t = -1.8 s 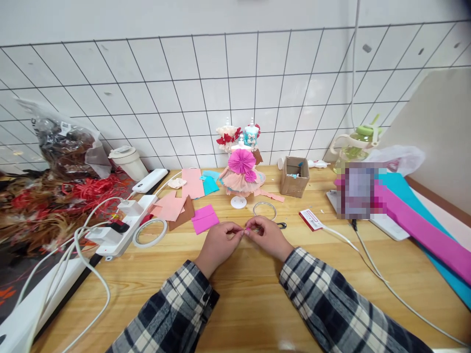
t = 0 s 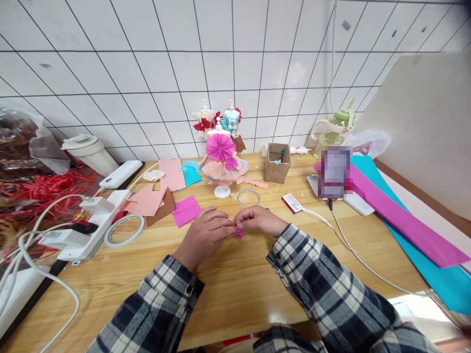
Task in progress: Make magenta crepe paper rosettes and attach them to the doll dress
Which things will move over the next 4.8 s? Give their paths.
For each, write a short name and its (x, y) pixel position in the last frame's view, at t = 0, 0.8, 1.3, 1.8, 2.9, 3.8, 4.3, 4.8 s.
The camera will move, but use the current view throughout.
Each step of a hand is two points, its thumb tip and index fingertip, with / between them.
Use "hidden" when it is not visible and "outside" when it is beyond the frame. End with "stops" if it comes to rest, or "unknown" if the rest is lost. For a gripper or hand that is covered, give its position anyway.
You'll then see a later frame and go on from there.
small folded magenta crepe paper piece: (239, 233) (238, 228) (233, 227) (232, 219) (233, 220) (231, 222) stops
left hand: (228, 231)/(238, 232) (231, 228)/(234, 228) (233, 228)/(233, 229) (229, 223)/(229, 224) stops
right hand: (237, 228)/(238, 231) (235, 221)/(235, 224) (232, 224)/(233, 225) (233, 217)/(233, 217) (230, 222)/(231, 219) (232, 222)/(228, 221) (234, 225)/(227, 224) (233, 227)/(227, 226)

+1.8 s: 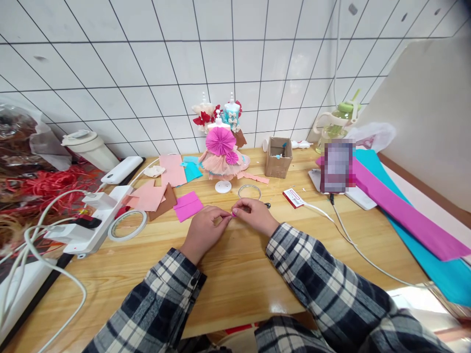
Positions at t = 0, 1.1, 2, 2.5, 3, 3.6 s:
right hand: (234, 211)/(234, 211) (231, 216)/(232, 213) (233, 216)/(229, 215) (235, 219)/(228, 219) (234, 221)/(228, 220) (234, 213)/(232, 213)

